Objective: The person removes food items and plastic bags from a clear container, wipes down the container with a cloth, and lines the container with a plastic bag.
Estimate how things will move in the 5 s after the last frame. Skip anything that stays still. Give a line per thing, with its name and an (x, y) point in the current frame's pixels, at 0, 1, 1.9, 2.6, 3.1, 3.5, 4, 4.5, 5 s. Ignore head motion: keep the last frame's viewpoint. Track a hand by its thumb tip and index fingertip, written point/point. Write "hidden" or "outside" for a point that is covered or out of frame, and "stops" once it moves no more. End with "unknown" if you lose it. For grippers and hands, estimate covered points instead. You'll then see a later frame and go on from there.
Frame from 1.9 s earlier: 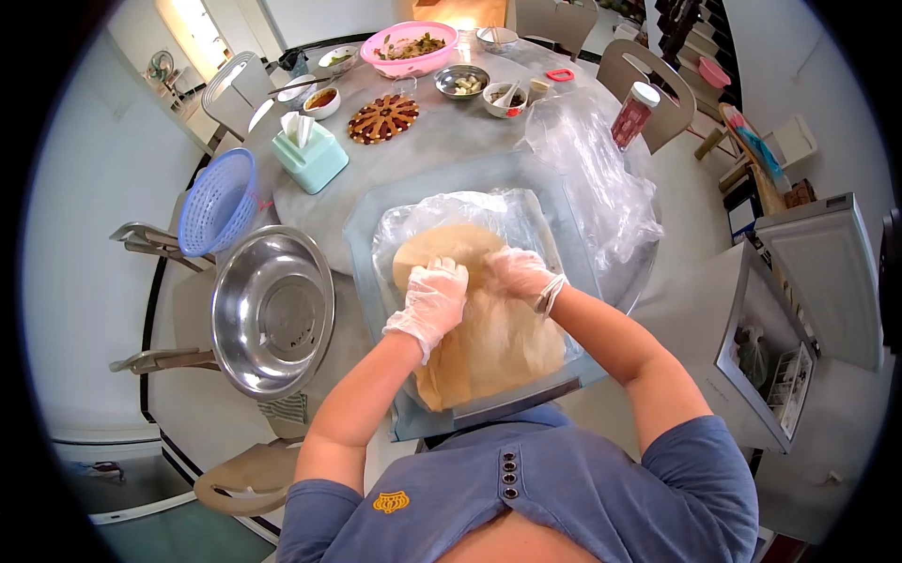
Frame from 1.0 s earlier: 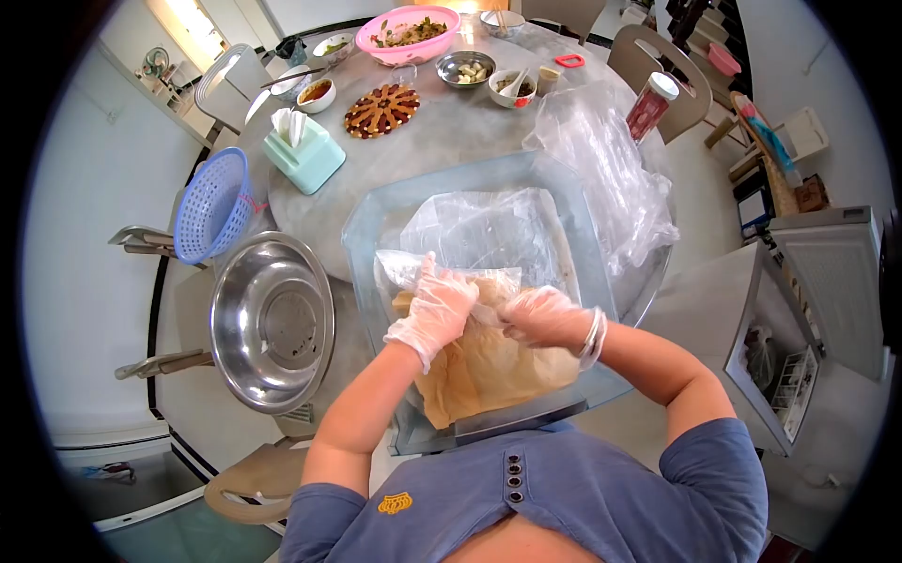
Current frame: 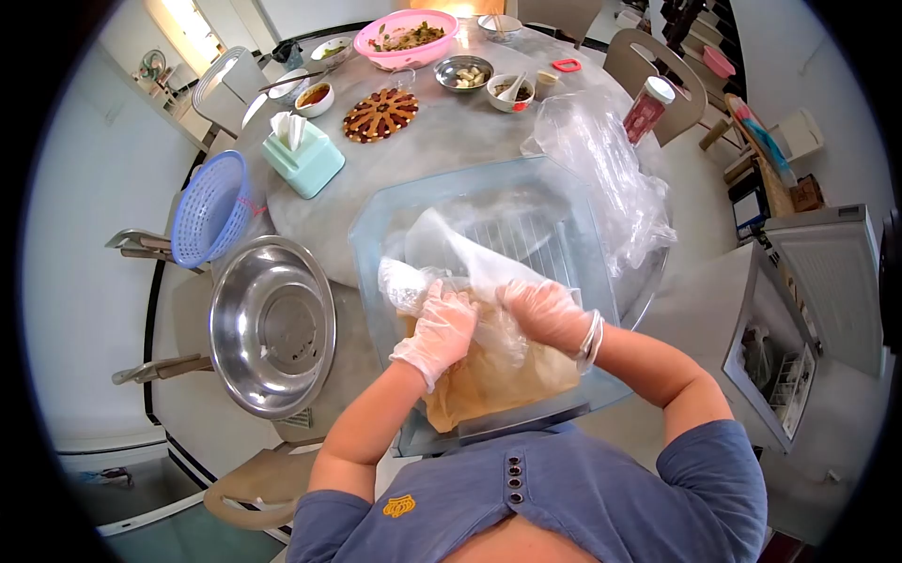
large rounded brown paper sheets: (505, 359) (504, 346) (486, 345) (501, 310) (524, 262) (347, 240) (242, 314) (250, 305) (478, 131)
clear plastic liner bag: (472, 274) (490, 259) (485, 314) stops
left hand: (461, 324)/(469, 311) (456, 274)/(460, 256) (408, 319)/(414, 304) (417, 324)/(419, 323) (372, 322)/(373, 316) (267, 353)/(271, 343) (234, 360)/(226, 349) (255, 351)/(251, 344) (310, 325)/(310, 312)
right hand: (518, 307)/(514, 302) (599, 244)/(596, 236) (541, 311)/(548, 299) (544, 306)/(541, 296) (543, 231)/(533, 226) (310, 213)/(312, 203) (234, 302)/(234, 293) (253, 295)/(250, 288) (554, 135)/(548, 124)

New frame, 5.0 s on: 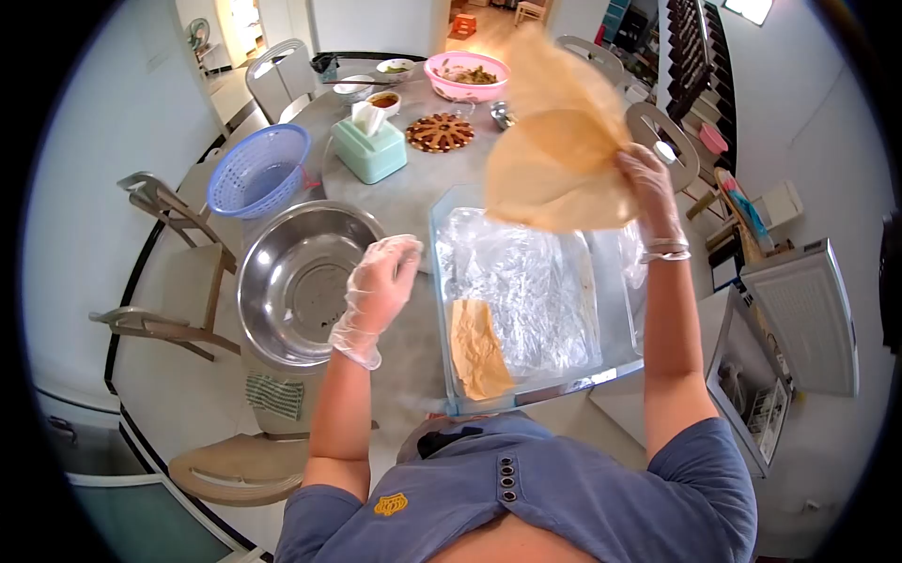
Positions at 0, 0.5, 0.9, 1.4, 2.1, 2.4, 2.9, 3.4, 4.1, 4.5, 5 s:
large rounded brown paper sheets: (561, 148) (612, 192) (599, 176) (599, 185) stops
small folded brown paper piece: (479, 349) (484, 353) (510, 298) (512, 289) (508, 301) (534, 273) (551, 261) (548, 258) (537, 165) (310, 159) (245, 230)
clear plastic liner bag: (519, 296) (519, 296) (519, 296) (522, 299) (517, 316) (511, 296) (526, 291) (522, 290) (490, 211) (328, 189) (264, 214)
left hand: (411, 254)/(411, 246) (476, 316)/(475, 293) (483, 260)/(480, 254) (484, 256)/(483, 250) (501, 249)/(501, 241) (484, 250)/(463, 211) (487, 328)/(459, 316) (498, 342)/(498, 343) (422, 256)/(427, 249) (289, 249)/(292, 247) (261, 275)/(255, 271)
right hand: (619, 154)/(613, 148) (628, 211)/(626, 209) (609, 216)/(611, 217) (527, 239)/(541, 206) (509, 269)/(500, 247) (541, 246)/(537, 237) (558, 237)/(562, 233) (561, 244)/(559, 232) (552, 136)/(550, 139) (343, 124)/(341, 115) (265, 179)/(254, 170)

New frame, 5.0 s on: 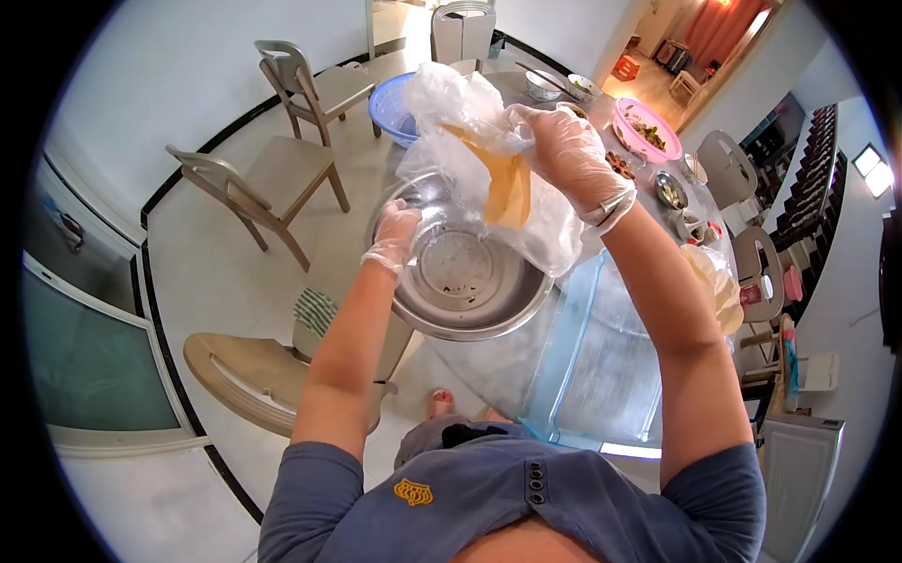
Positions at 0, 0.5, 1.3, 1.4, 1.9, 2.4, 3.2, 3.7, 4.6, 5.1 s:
small folded brown paper piece: (500, 176) (504, 191) (530, 150) (535, 140) (564, 137) (607, 139) (793, 321) (727, 345) stops
clear plastic liner bag: (479, 162) (470, 164) (501, 141) (503, 135) (517, 158) (559, 164) (762, 290) (729, 305) stops
large stainless steel basin: (459, 259) (459, 259) (459, 259) (459, 259) (459, 259) (459, 259) (459, 259) (459, 259) (454, 252) (434, 240)
left hand: (418, 211)/(404, 202) (437, 206)/(413, 197) (446, 209)/(433, 204) (446, 209)/(436, 207) (446, 209)/(449, 207) (454, 202)/(458, 199) (528, 241)/(531, 241) (543, 267)/(546, 267) (399, 281)/(380, 279) (383, 299)/(383, 294)
right hand: (524, 137)/(512, 119) (524, 151)/(519, 133) (568, 128)/(565, 102) (577, 116)/(575, 96) (599, 140)/(599, 132) (642, 153)/(642, 133) (787, 338)/(787, 332) (717, 356)/(721, 355) (707, 378)/(705, 390) (728, 342)/(727, 352)

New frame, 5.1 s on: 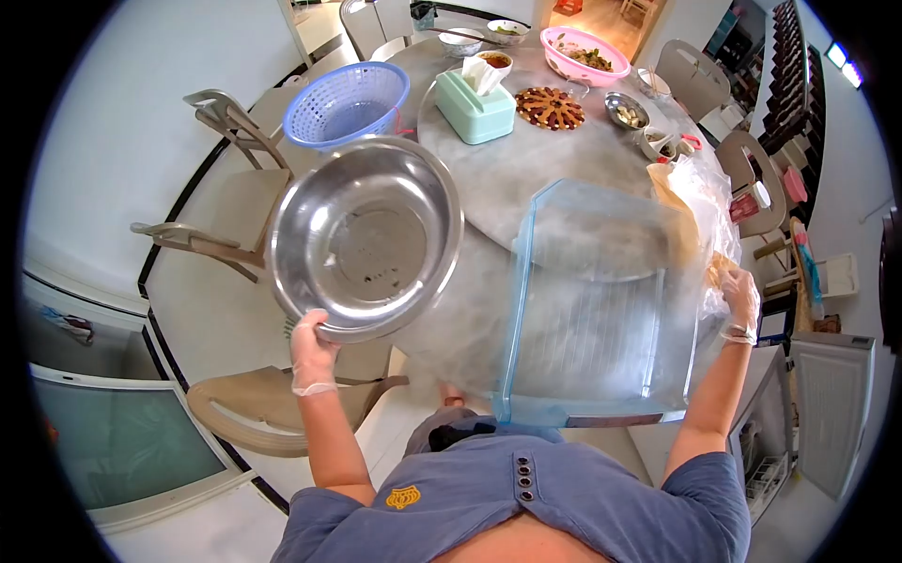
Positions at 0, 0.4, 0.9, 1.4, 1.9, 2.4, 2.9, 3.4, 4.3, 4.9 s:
clear blue plastic fridge drawer: (603, 307) (603, 307) (603, 307) (603, 307) (603, 307) (603, 307) (603, 307) (590, 309) stops
large stainless steel basin: (365, 238) (254, 234) (268, 251) (293, 246) (365, 229) (378, 227) stops
grey wiping cloth: hidden (380, 194) (376, 192) (389, 190) (665, 210) (608, 261) (566, 250) (543, 283) (542, 258) (637, 240)
left hand: (321, 312)/(323, 306) (237, 315)/(236, 312) (255, 331)/(255, 325) (274, 321)/(276, 317) (332, 293)/(332, 289) (345, 292)/(344, 287) (443, 306)/(432, 296) (516, 302)/(508, 273) (507, 303)/(493, 272) (506, 303)/(493, 273)
right hand: (721, 270)/(724, 281) (650, 212)/(651, 213) (398, 207)/(405, 184) (411, 176)/(414, 166) (783, 201)/(763, 167) (641, 250)/(634, 241) (555, 276)/(549, 250) (531, 314)/(516, 304) (543, 272)/(532, 261) (635, 248)/(634, 224)

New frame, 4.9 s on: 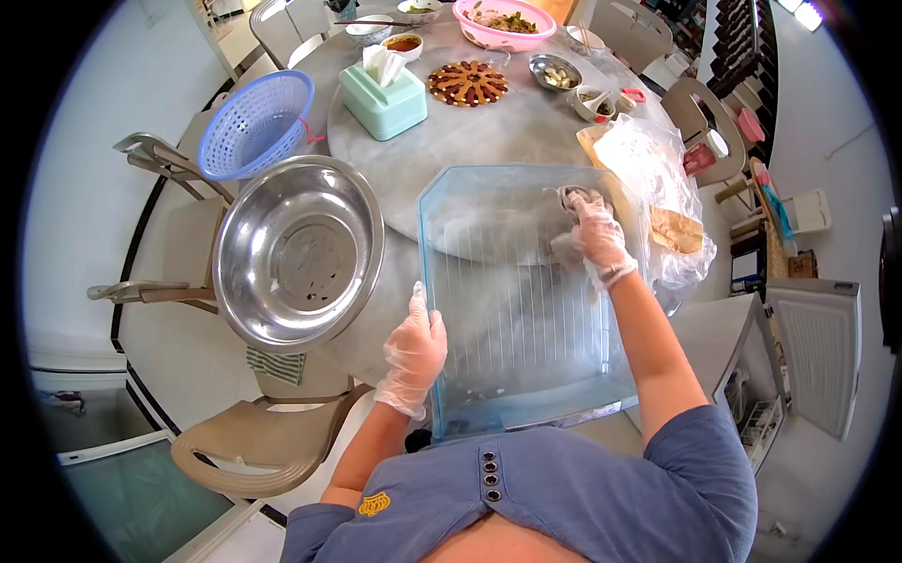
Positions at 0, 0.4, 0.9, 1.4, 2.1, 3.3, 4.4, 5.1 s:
grey wiping cloth: (575, 218) (573, 232) (558, 240) (451, 256) (466, 242) (584, 281) (516, 352) (651, 312)
left hand: (433, 315)/(414, 285) (434, 316)/(414, 284) (434, 317)/(416, 286) (433, 314)/(414, 283) (435, 315)/(416, 283) (436, 315)/(419, 284) (437, 314)/(421, 286) (434, 281)/(432, 286)
right hand: (576, 225)/(572, 199) (572, 232)/(566, 210) (563, 228)/(557, 204) (465, 269)/(442, 253) (465, 235)/(448, 212) (572, 299)/(581, 267) (521, 372)/(495, 328) (643, 314)/(647, 296)

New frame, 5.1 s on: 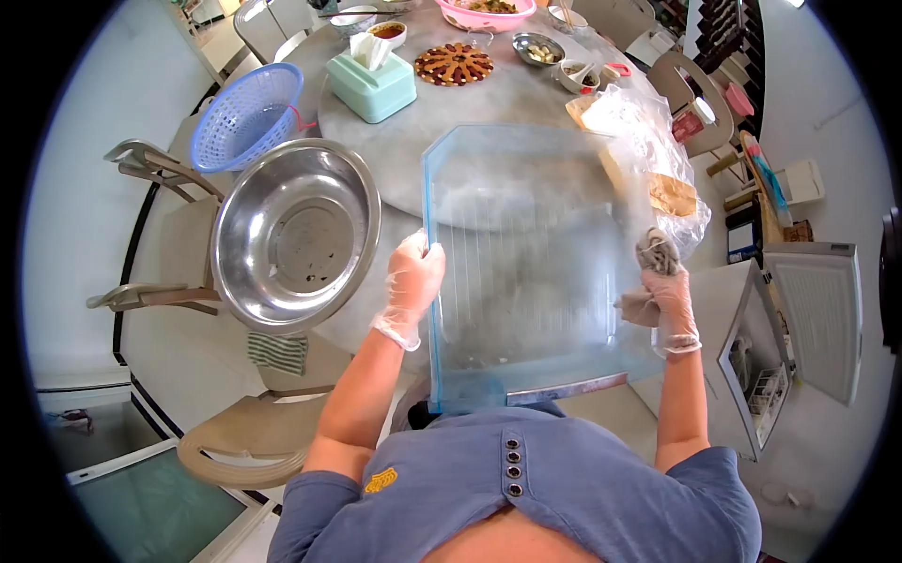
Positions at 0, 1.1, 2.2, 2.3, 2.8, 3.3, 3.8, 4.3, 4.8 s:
clear blue plastic fridge drawer: (538, 267) (119, 166) (157, 156) (156, 147) (131, 143) (140, 144) (148, 134) (174, 97) (166, 113)
grey wiping cloth: (651, 270) hidden (194, 84) (206, 100) (211, 62) (246, 122) (234, 152) (250, 127) (235, 147)
left hand: (434, 247)/(432, 253) (217, 233)/(227, 238) (216, 260)/(221, 259) (220, 257)/(223, 250) (200, 252)/(207, 249) (207, 251)/(213, 240) (201, 251)/(210, 248) (201, 242)/(210, 248) (198, 244)/(208, 245)

